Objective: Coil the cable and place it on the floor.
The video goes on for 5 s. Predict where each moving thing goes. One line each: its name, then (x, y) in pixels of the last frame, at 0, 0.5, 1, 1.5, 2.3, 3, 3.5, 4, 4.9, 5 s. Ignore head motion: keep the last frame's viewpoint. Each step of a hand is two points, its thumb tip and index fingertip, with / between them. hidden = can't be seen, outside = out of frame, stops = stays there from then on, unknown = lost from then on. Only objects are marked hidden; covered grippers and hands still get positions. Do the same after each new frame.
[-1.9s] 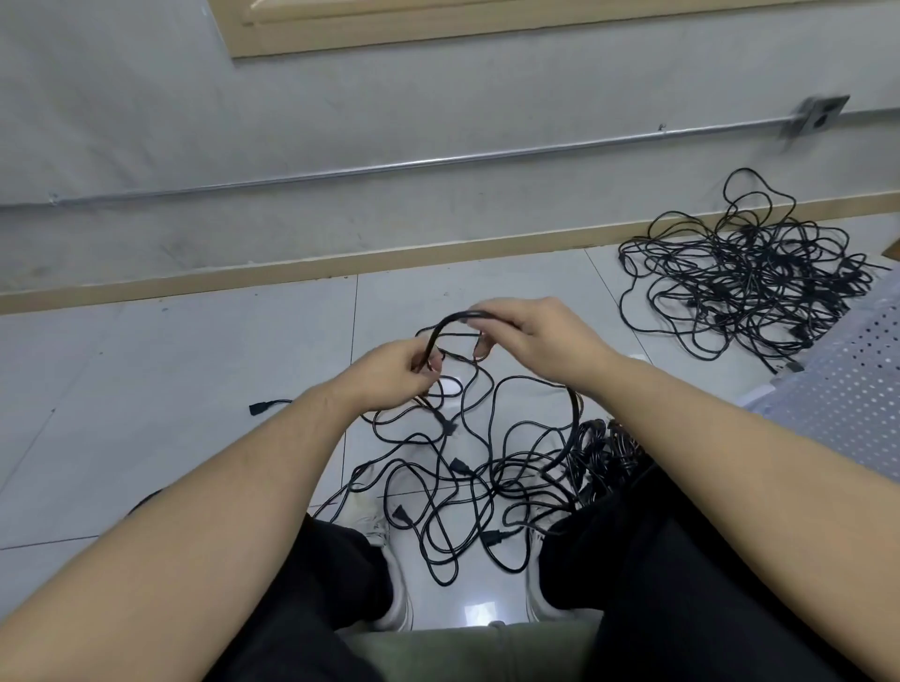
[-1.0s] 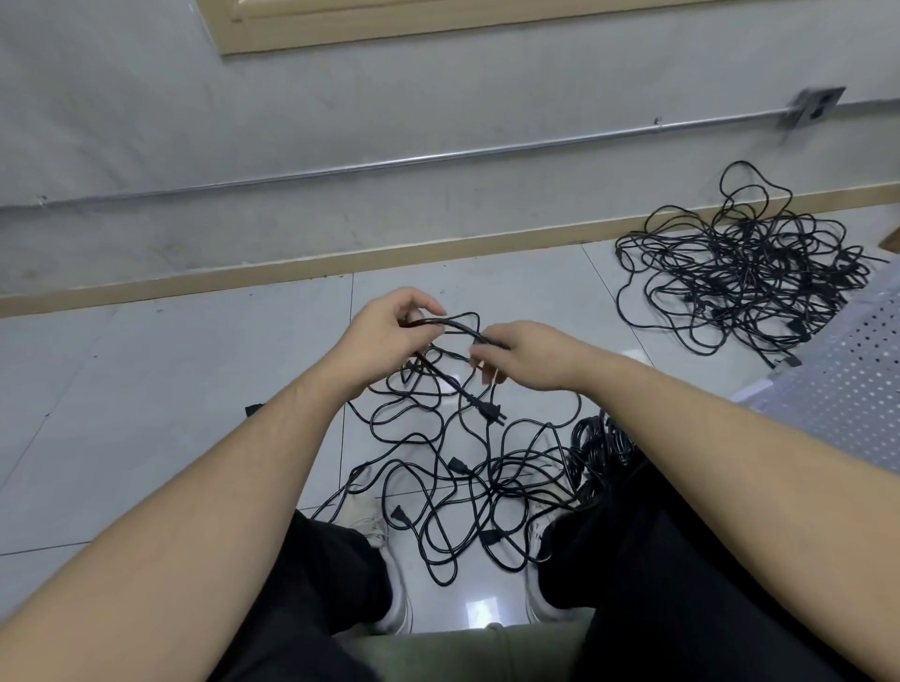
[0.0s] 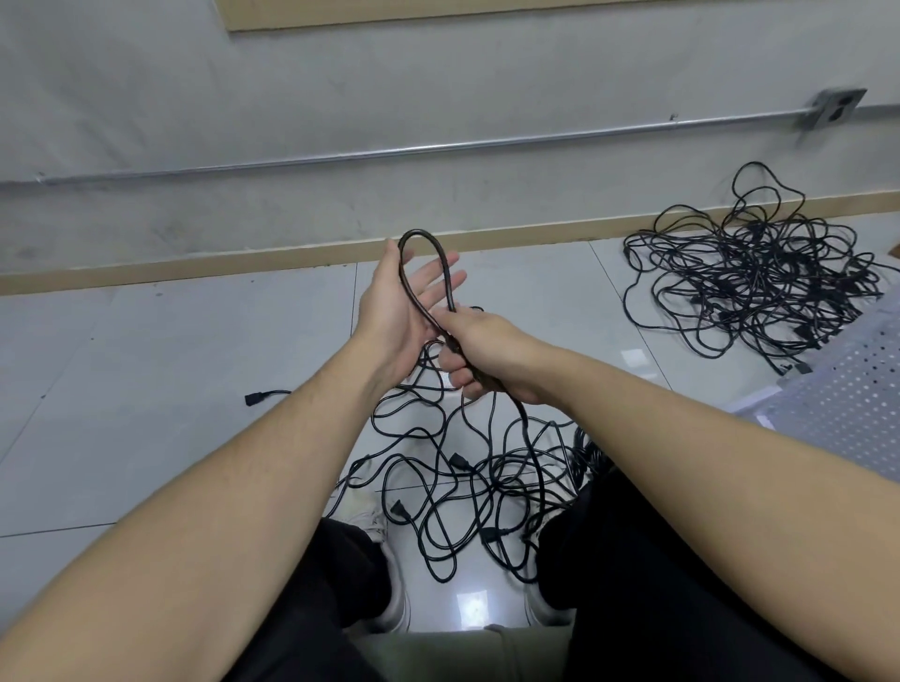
black power cable: (436, 312) (454, 303) (374, 314) (374, 321) (480, 314) (488, 312) (515, 321) (465, 287) (397, 275) (393, 271)
left hand: (391, 243)/(423, 255) (442, 265)/(471, 302) (334, 279)/(352, 272) (337, 275)/(365, 270) (492, 327)/(470, 329) (509, 349)/(513, 314) (528, 335)/(535, 328) (476, 290)/(488, 275) (406, 276)/(380, 247) (404, 275)/(375, 245)
right hand: (429, 302)/(433, 334) (445, 321)/(457, 335) (462, 359)/(489, 369) (451, 374)/(456, 388) (490, 280)/(517, 301) (522, 237)/(510, 246) (541, 236)/(538, 235) (524, 253)/(477, 284) (442, 347)/(444, 351) (436, 343)/(439, 357)

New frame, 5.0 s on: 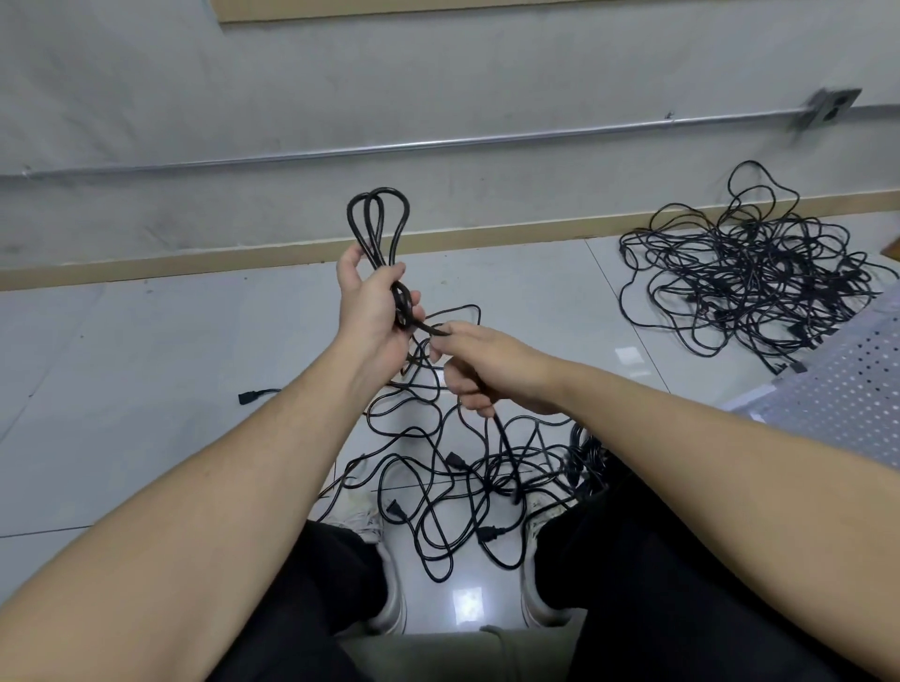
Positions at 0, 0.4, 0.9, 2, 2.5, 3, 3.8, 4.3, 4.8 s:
black power cable: (390, 270) (384, 259) (424, 287) (489, 301) (504, 314) (420, 267) (401, 288) (477, 326) (485, 304)
left hand: (401, 274)/(372, 243) (389, 278)/(386, 262) (425, 295)/(443, 307) (508, 310)/(500, 338) (543, 368)/(507, 358) (450, 259)/(439, 276) (427, 291)/(413, 311) (511, 336)/(484, 362) (504, 313)/(493, 354)
right hand: (433, 344)/(437, 358) (445, 372)/(459, 385) (475, 315)/(464, 323) (522, 240)/(546, 253) (527, 232)/(567, 249) (466, 329)/(438, 352) (469, 322)/(482, 345) (480, 304)/(535, 305) (513, 249)/(548, 253)

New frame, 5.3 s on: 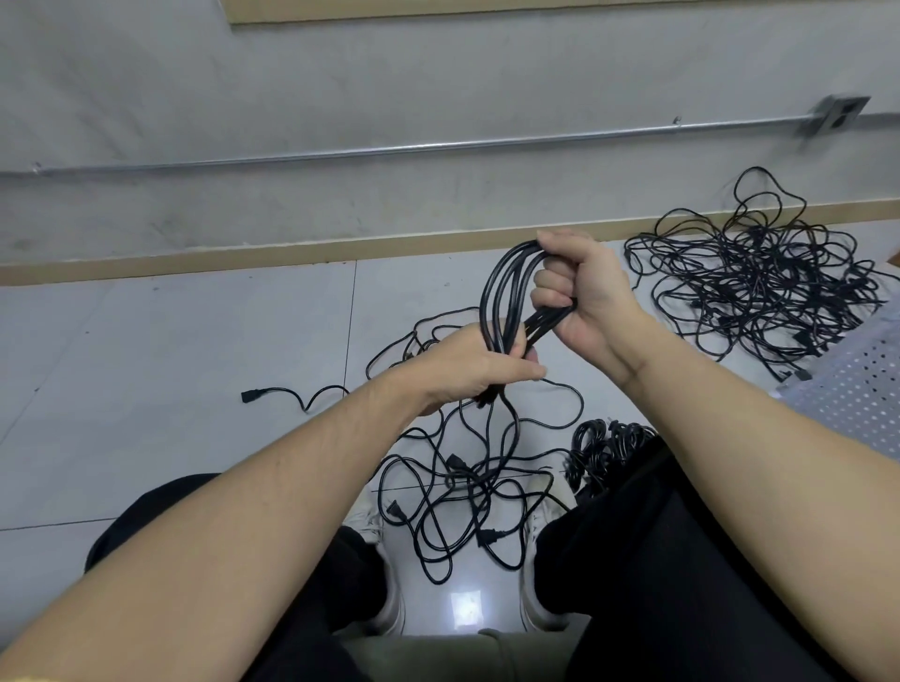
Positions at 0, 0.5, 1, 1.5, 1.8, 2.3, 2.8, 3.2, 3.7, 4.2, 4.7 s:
black power cable: (506, 316) (464, 279) (374, 249) (443, 284) (470, 310) (473, 305) (478, 305) (490, 302) (423, 262) (368, 258) (333, 253)
left hand: (538, 378)/(503, 366) (508, 308)/(480, 320) (420, 247)/(403, 282) (462, 276)/(448, 326) (492, 336)/(460, 353) (483, 313)/(468, 345) (496, 316)/(484, 356) (523, 344)/(504, 353) (461, 271)/(452, 279) (399, 231)/(401, 257) (368, 245)/(360, 274)
right hand: (534, 246)/(566, 244) (520, 279)/(482, 293) (451, 358)/(477, 365) (472, 314)/(473, 325) (471, 308)/(515, 318) (492, 264)/(558, 295) (516, 236)/(525, 262) (522, 229)/(542, 210) (509, 270)/(464, 308) (410, 344)/(413, 363) (477, 322)/(484, 338)

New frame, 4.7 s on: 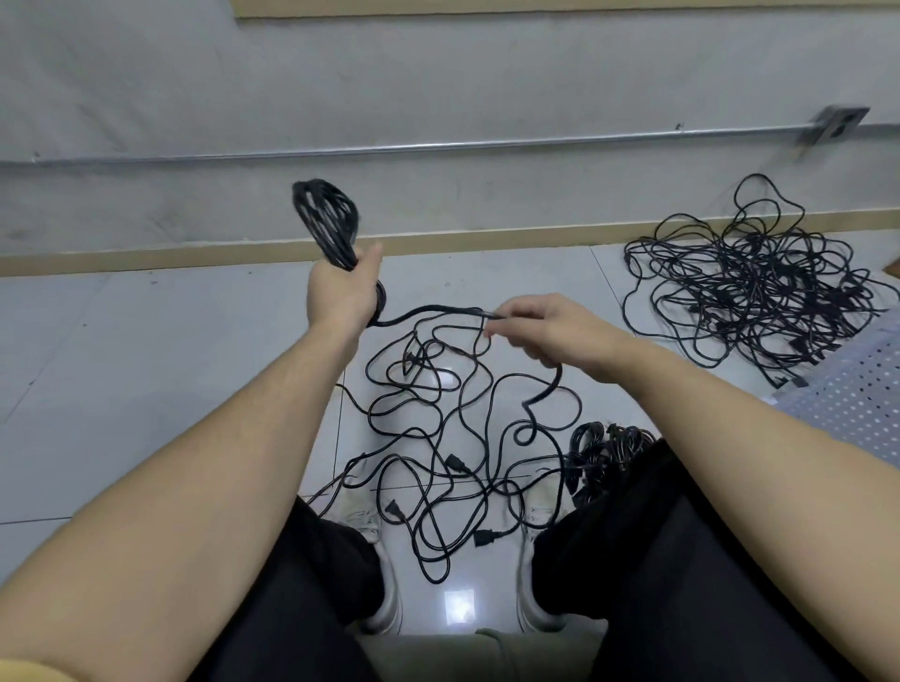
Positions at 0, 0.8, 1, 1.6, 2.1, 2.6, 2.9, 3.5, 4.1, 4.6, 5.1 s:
black power cable: (342, 253) (471, 307) (480, 311) (482, 295) (380, 272) (388, 275) (464, 324) (476, 325) (489, 318) (512, 337) (422, 260)
left hand: (376, 245)/(368, 274) (504, 322)/(478, 346) (518, 324)/(505, 351) (512, 302)/(511, 327) (399, 241)/(407, 275) (420, 260)/(420, 299) (519, 323)/(486, 347) (479, 342)/(476, 362) (528, 328)/(494, 362) (559, 356)/(533, 372) (451, 245)/(447, 271)
right hand: (485, 325)/(491, 341) (519, 254)/(521, 270) (515, 248)/(536, 264) (548, 238)/(497, 281) (446, 359)/(476, 367) (473, 358)/(489, 363) (488, 338)/(513, 336) (509, 297)/(550, 302) (510, 274)/(521, 237) (522, 265)/(538, 234) (478, 331)/(449, 355)

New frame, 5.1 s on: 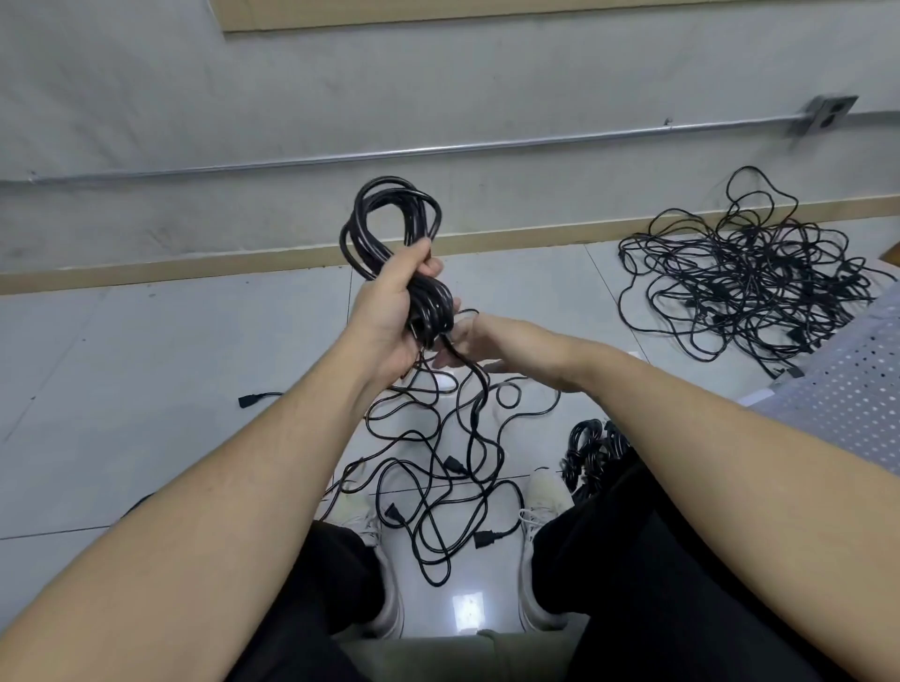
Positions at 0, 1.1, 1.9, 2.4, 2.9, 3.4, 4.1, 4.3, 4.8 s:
black power cable: (404, 262) (448, 335) (419, 305) (423, 300) (383, 309) (431, 326) (450, 322) (432, 303) (441, 300)
left hand: (432, 246)/(428, 272) (472, 358)/(454, 363) (434, 286)/(419, 325) (435, 281)/(425, 322) (387, 285)/(384, 311) (450, 306)/(437, 347) (469, 307)/(441, 352) (442, 282)/(428, 334) (440, 271)/(433, 321)
right hand: (462, 330)/(435, 356) (458, 336)/(494, 326) (507, 283)/(536, 300) (503, 273)/(501, 290) (543, 250)/(546, 253) (497, 318)/(488, 301) (514, 279)/(530, 286) (538, 322)/(534, 307) (510, 342)/(527, 309)

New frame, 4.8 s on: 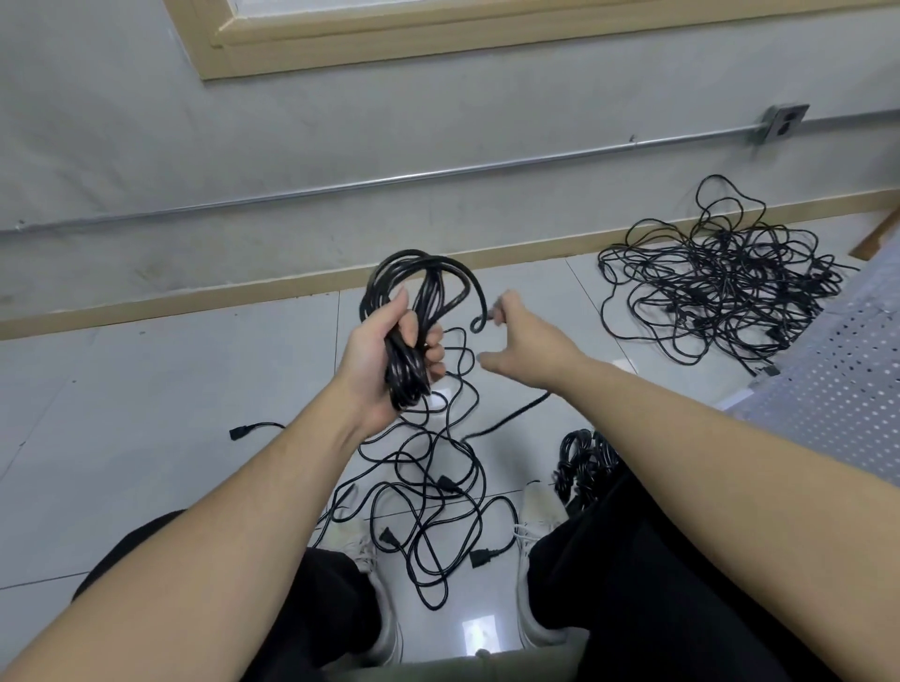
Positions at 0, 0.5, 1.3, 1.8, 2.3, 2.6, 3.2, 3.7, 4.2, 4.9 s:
black power cable: (412, 323) (409, 321) (454, 342) (455, 342) (333, 297) (341, 311) (433, 350) (437, 346) (442, 352) (319, 310)
left hand: (407, 296)/(402, 344) (420, 302)/(425, 350) (486, 332)/(484, 373) (492, 325)/(498, 353) (355, 262)/(371, 270) (382, 303)/(383, 318) (464, 361)/(470, 375) (470, 360)/(486, 377) (476, 364)/(494, 378) (360, 301)/(358, 304)
right hand: (483, 359)/(498, 326) (489, 294)/(477, 295) (458, 266)/(466, 315) (483, 253)/(457, 323) (438, 375)/(472, 394) (452, 363)/(465, 369) (455, 330)/(487, 334) (437, 302)/(473, 247) (436, 285)/(455, 258) (435, 391)/(454, 394)

